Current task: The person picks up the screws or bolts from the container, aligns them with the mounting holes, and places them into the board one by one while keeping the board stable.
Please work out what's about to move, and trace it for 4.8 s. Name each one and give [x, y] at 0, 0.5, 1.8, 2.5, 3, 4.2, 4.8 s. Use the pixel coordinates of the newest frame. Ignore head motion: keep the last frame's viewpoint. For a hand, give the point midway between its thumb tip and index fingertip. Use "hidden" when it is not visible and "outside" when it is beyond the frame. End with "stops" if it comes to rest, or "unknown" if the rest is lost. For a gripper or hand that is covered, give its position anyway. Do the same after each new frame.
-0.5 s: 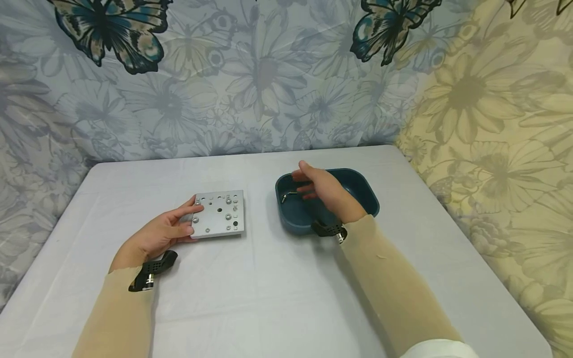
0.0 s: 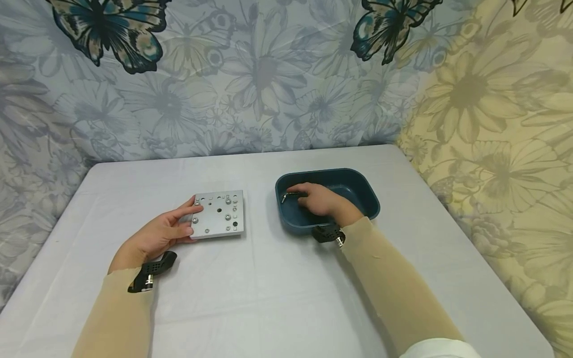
thin silver screw: [291, 194] [295, 199] [298, 198] [301, 199] [299, 197] [300, 199] [301, 203]
right hand: [300, 195] [304, 197] [306, 198] [309, 191] [314, 199] [309, 200] [307, 205]

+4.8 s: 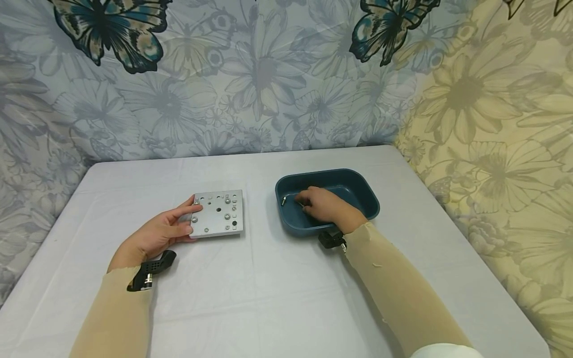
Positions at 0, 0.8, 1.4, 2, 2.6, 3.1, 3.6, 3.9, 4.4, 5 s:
thin silver screw: [300, 203] [309, 194] [316, 187] [285, 175] [237, 189] [234, 192] stops
right hand: [306, 205] [310, 205] [324, 181] [292, 168] [243, 181] [239, 186] [238, 189] [239, 190] [243, 186] [246, 183]

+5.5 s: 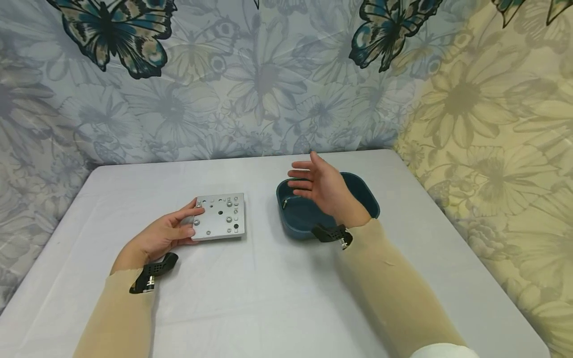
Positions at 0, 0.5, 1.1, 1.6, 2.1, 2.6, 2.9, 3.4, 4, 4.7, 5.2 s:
thick silver bolt: [286, 204] [286, 204] [286, 204] [286, 206] [289, 209] [293, 210] [295, 209] [299, 203] [306, 191] [302, 180] [277, 175]
right hand: [308, 160] [298, 196] [293, 209] [293, 213] [296, 215] [298, 216] [299, 217] [301, 208] [311, 190] [308, 180] [284, 173]

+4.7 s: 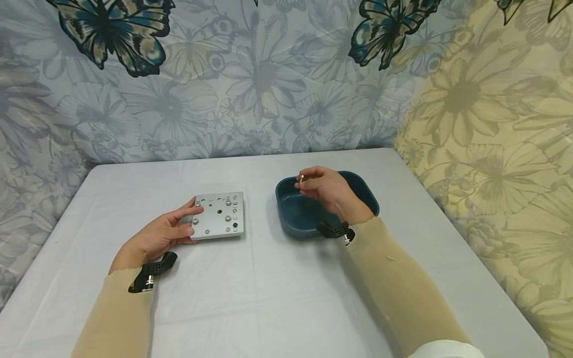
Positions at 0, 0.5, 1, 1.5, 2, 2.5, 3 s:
thick silver bolt: [301, 179] [276, 174] [236, 185] [220, 202] [218, 208] stops
right hand: [307, 179] [283, 172] [244, 180] [226, 199] [222, 205] stops

